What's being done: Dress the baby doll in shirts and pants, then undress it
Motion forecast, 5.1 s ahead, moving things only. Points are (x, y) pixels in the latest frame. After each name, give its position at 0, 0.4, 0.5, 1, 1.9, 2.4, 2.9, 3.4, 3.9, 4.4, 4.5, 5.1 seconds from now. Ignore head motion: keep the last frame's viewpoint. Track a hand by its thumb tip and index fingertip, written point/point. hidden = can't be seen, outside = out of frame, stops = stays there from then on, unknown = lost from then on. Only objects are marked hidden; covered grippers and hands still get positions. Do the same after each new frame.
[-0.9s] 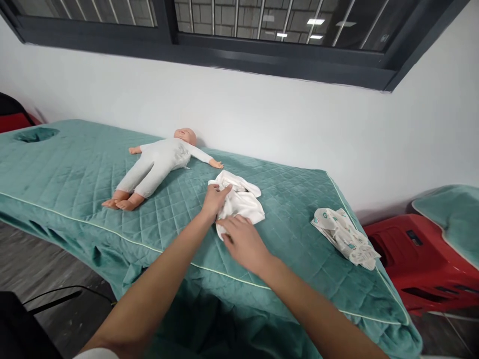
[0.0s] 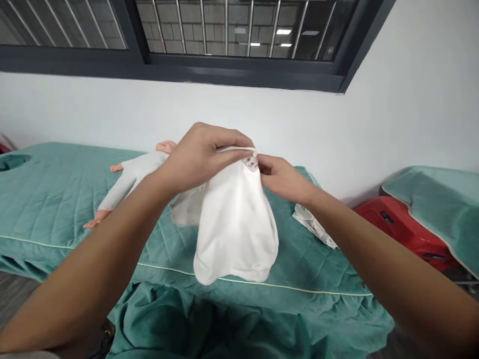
white baby shirt: (234, 217) (250, 177) (253, 167) (219, 204) (255, 178) (233, 206) (227, 215) (235, 210) (238, 202) stops
left hand: (248, 150)/(252, 155) (208, 146)/(218, 145) (198, 146)/(211, 139) (211, 148)/(220, 149) (193, 149)/(195, 149) (188, 174)/(187, 173) (217, 205)/(220, 201) (222, 191)/(218, 180) (226, 183)/(223, 180) (226, 182)/(221, 183) (225, 181)/(221, 181) (226, 188)/(219, 183)
right hand: (252, 174)/(245, 172) (302, 158)/(292, 155) (309, 156)/(298, 157) (261, 197)/(259, 183) (315, 162)/(301, 157) (274, 178)/(271, 172) (232, 204)/(241, 197) (247, 189)/(256, 182) (247, 184)/(257, 180) (247, 185)/(258, 183) (247, 185)/(258, 183) (244, 189)/(256, 186)

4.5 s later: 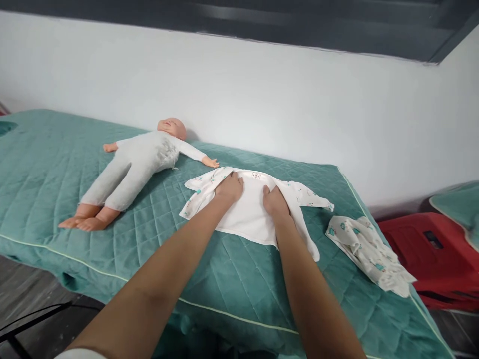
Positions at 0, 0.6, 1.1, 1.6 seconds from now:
left hand: (241, 177)/(235, 175) (241, 186)/(233, 178) (241, 195)/(234, 184) (240, 204)/(236, 194)
right hand: (267, 185)/(280, 182) (263, 189)/(277, 186) (260, 199)/(275, 190) (261, 217)/(270, 202)

